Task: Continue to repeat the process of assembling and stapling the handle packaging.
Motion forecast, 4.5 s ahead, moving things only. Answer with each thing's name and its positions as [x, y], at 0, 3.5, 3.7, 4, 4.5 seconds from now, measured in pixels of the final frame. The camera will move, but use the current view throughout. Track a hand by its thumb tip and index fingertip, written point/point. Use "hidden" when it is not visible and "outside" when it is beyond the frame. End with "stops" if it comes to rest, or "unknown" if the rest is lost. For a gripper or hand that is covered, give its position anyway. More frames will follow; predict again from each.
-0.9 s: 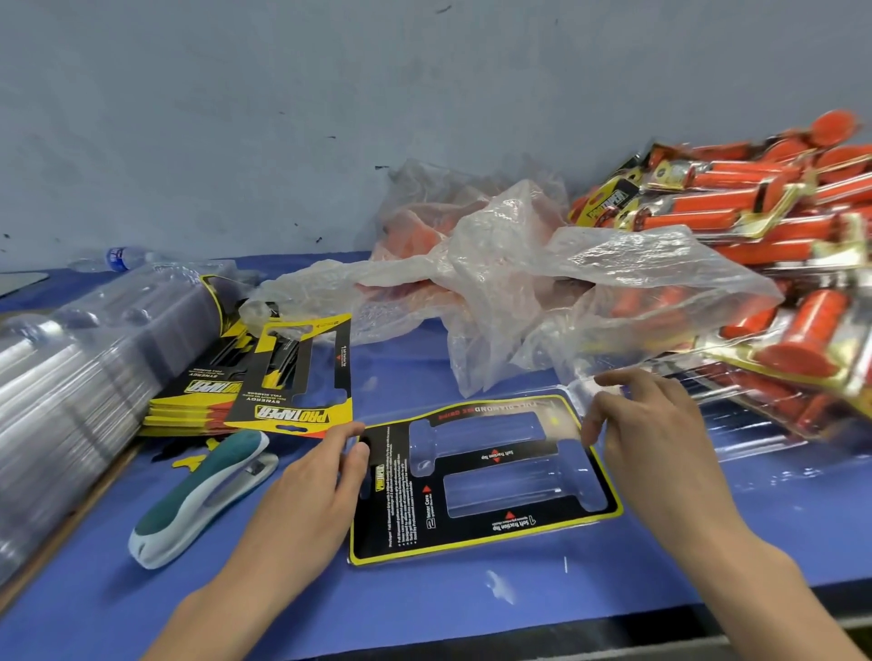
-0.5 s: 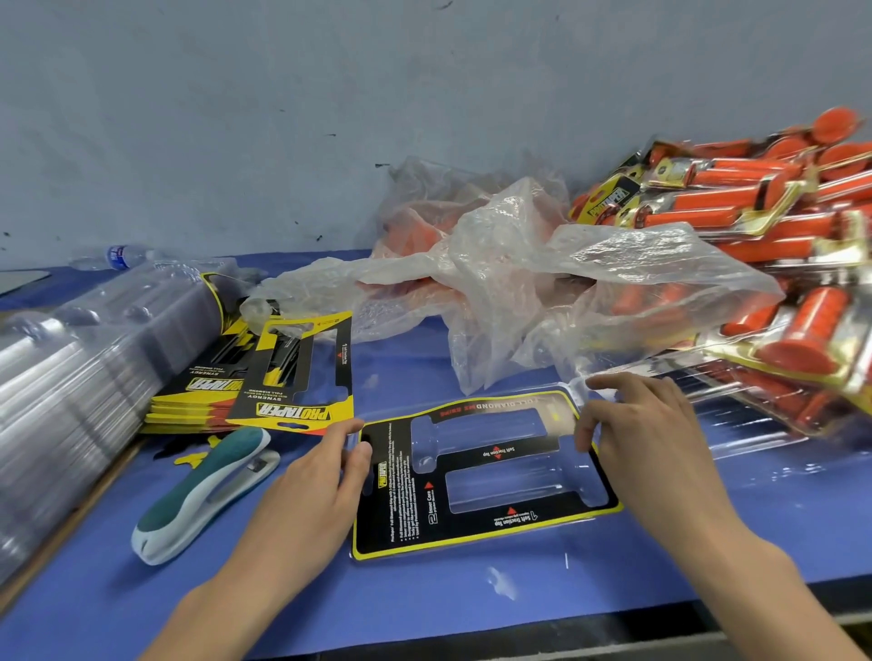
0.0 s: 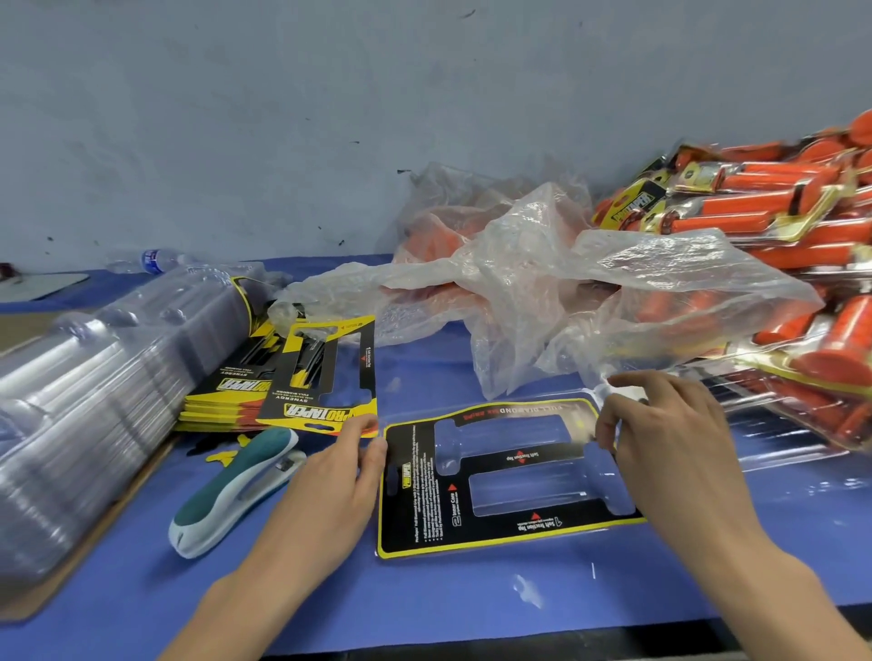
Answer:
clear plastic clamshell pack: [599, 457] [648, 452] stops
black and yellow printed card: [504, 473] [482, 485] stops
orange rubber handle grip: hidden hidden [627, 274] [531, 344] [483, 353]

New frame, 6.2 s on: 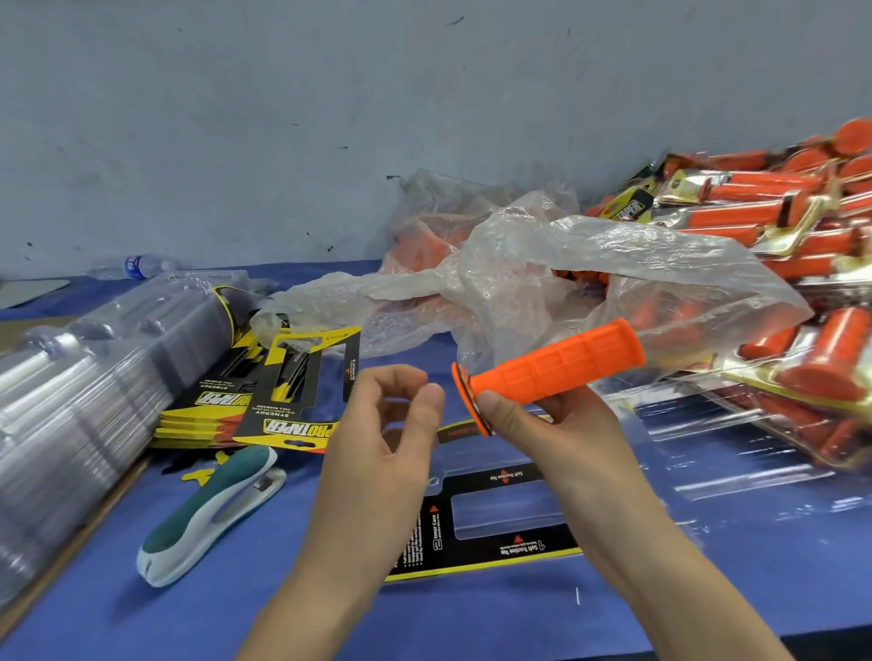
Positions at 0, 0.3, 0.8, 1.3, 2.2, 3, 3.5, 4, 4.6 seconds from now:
clear plastic clamshell pack: [640, 470] [640, 470] [640, 470] [582, 481] [593, 483] [634, 463] stops
black and yellow printed card: [470, 497] [470, 497] [470, 497] [470, 497] [488, 491] [473, 477] stops
orange rubber handle grip: [548, 371] [529, 383] [531, 388] [470, 416] [490, 453] [484, 448] stops
orange rubber handle grip: hidden hidden hidden hidden hidden hidden [418, 282] [435, 283] [373, 276]
translucent plastic bag of grips: [507, 284] [507, 284] [507, 284] [507, 284] [507, 284] [497, 283] [489, 274] [505, 287] [521, 274]
left hand: [447, 384]/[441, 379] [454, 393]/[460, 396] [451, 391]/[463, 411] [406, 405]/[412, 439] [433, 414]/[416, 439] [381, 262]/[384, 235] [402, 294]/[403, 282] [423, 292]/[411, 283] [365, 274]/[364, 288]
right hand: [474, 397]/[483, 391] [459, 411]/[475, 397] [469, 415]/[482, 376] [575, 417]/[553, 387] [575, 432]/[560, 418] [427, 338]/[423, 319] [428, 273]/[431, 267] [451, 245]/[456, 261] [416, 286]/[409, 271]

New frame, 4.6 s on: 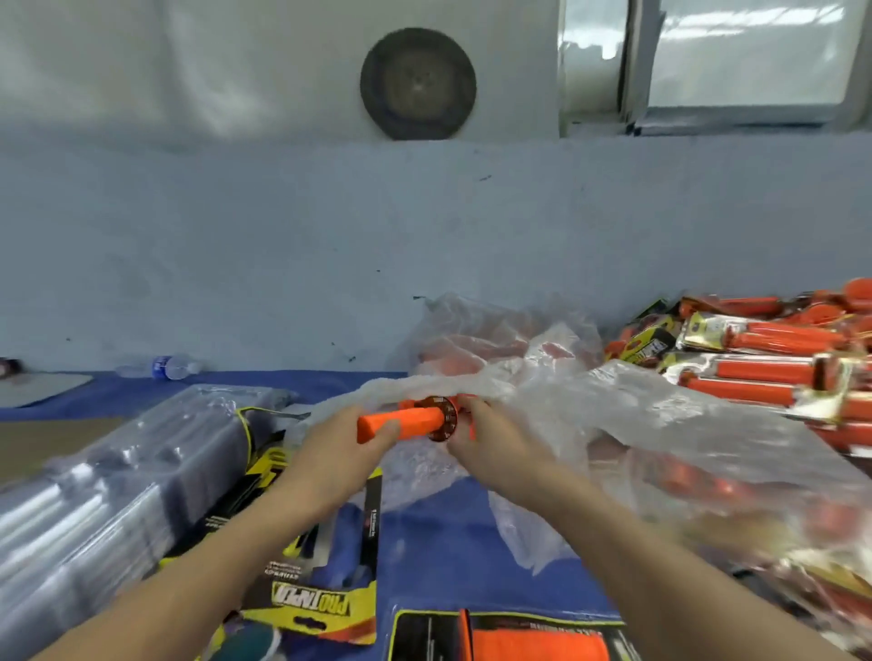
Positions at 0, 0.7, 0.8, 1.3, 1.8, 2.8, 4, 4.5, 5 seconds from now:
clear plastic clamshell pack: [531, 638] [531, 638] [531, 638] [531, 638] [531, 638] [531, 638] outside outside outside
black and yellow printed card: [511, 638] [511, 638] [511, 638] [511, 638] [511, 638] [511, 638] [511, 638] outside outside
orange rubber handle grip: [406, 423] [603, 521] [597, 541] [533, 556] [541, 538] outside outside stops
left hand: [399, 421]/[397, 437] [541, 564]/[542, 568] [531, 570]/[521, 566] [521, 568]/[519, 525] [549, 544]/[561, 519] outside/[637, 640] [391, 603]/[392, 621] outside/[384, 648] [366, 659]/outside
right hand: [449, 436]/[441, 416] [568, 567]/[561, 527] [567, 578]/[562, 540] [516, 593]/[534, 520] [528, 586]/[562, 521] [665, 601]/[622, 548] outside outside outside

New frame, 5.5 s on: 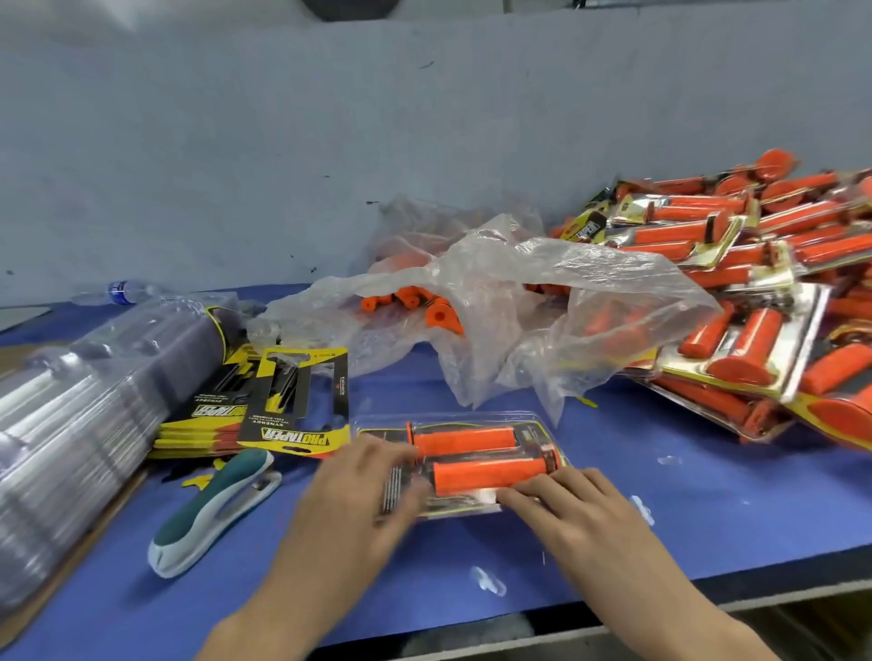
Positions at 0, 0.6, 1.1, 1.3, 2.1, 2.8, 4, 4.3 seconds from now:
clear plastic clamshell pack: [456, 463] [426, 462] [412, 460] [420, 466] [442, 462] [474, 459] [487, 496] [507, 509]
black and yellow printed card: [450, 466] [424, 464] [411, 462] [419, 468] [444, 463] [478, 460] [486, 498] [506, 510]
orange rubber handle grip: [461, 440] [437, 439] [434, 443] [441, 445] [460, 439] [482, 434] [447, 471] [475, 501]
orange rubber handle grip: [490, 473] [465, 477] [462, 482] [462, 488] [468, 481] [511, 470] [490, 448] [482, 451]
left hand: [420, 482]/[419, 462] [434, 500]/[416, 507] [459, 504]/[459, 507] [456, 512]/[454, 518] [433, 501]/[429, 505] [411, 512]/[404, 517] [462, 584]/[463, 553] [392, 519]/[408, 485]
right hand: [564, 529]/[510, 496] [532, 503]/[540, 511] [514, 515]/[522, 500] [518, 516]/[520, 509] [548, 511]/[549, 510] [567, 484]/[572, 492] [523, 461]/[509, 466] [523, 444]/[492, 437]

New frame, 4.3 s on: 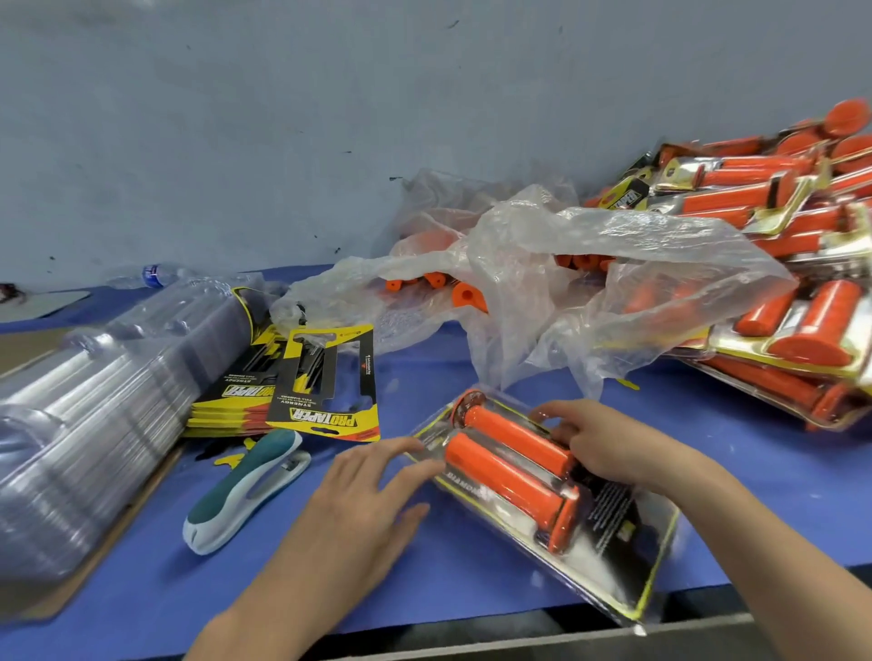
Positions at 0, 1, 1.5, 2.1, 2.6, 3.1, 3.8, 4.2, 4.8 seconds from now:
clear plastic clamshell pack: [545, 497] [532, 454] [518, 467] [496, 469] [477, 458] [491, 474] [501, 465] [506, 463] [486, 453]
black and yellow printed card: [548, 500] [535, 456] [518, 468] [496, 472] [477, 461] [491, 475] [501, 468] [506, 464] [486, 455]
orange rubber handle grip: [508, 487] [504, 470] [505, 482] [494, 486] [466, 477] [491, 493] [516, 460] [530, 464] [512, 446]
orange rubber handle grip: [515, 435] [483, 429] [471, 439] [460, 442] [430, 439] [440, 461] [455, 461] [469, 472] [458, 468]
left hand: [423, 505]/[439, 470] [449, 498]/[436, 501] [438, 515]/[425, 518] [419, 511]/[407, 511] [400, 511]/[387, 511] [451, 546]/[430, 550] [424, 520]/[429, 517] [459, 536]/[438, 528] [461, 532]/[432, 525]
right hand: [560, 428]/[526, 421] [528, 492]/[525, 510] [571, 504]/[570, 521] [568, 514]/[625, 507] [614, 484]/[613, 481] [559, 507]/[526, 522] [507, 590]/[495, 521] [492, 555]/[502, 561] [521, 540]/[514, 538]

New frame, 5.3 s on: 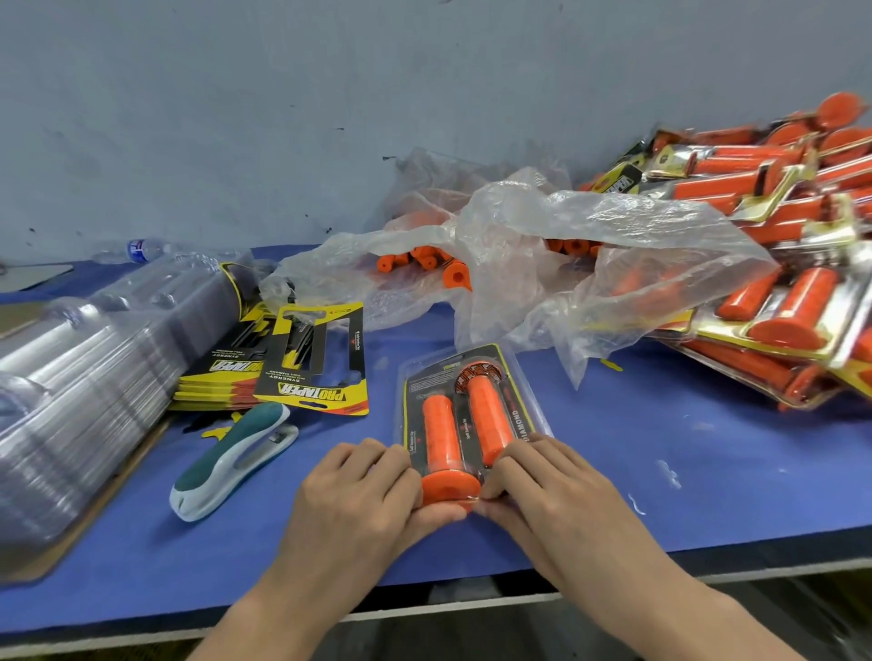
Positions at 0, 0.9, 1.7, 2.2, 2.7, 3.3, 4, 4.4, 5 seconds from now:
clear plastic clamshell pack: [467, 427] [471, 442] [477, 430] [477, 431] [477, 427] [475, 422] [480, 416] [482, 413] [489, 413]
black and yellow printed card: [467, 428] [469, 443] [474, 431] [474, 432] [474, 427] [472, 424] [478, 417] [479, 414] [486, 414]
orange rubber handle grip: [488, 413] [480, 415] [485, 409] [485, 408] [484, 404] [488, 400] [496, 394] stops
orange rubber handle grip: [443, 443] [471, 462] [490, 451] [494, 453] [493, 450] [494, 444] [495, 434] [510, 435] [474, 425]
teal and white stapler: [233, 461] [233, 461] [233, 461] [233, 461] [233, 461] [253, 436] [428, 523] [461, 496] [466, 510]
left hand: [462, 507]/[398, 502] [475, 498]/[464, 504] [460, 473]/[440, 473] [461, 480]/[454, 472] [452, 471]/[421, 472] [272, 450]/[235, 442] [465, 441]/[465, 532] [499, 428]/[502, 495] [501, 435]/[503, 501]
right hand: [476, 494]/[496, 502] [543, 509]/[528, 523] [521, 498]/[545, 493] [519, 498]/[558, 499] [516, 498]/[516, 493] [518, 493]/[537, 495] [515, 480]/[508, 474] [514, 481]/[514, 478] [503, 485]/[492, 428]

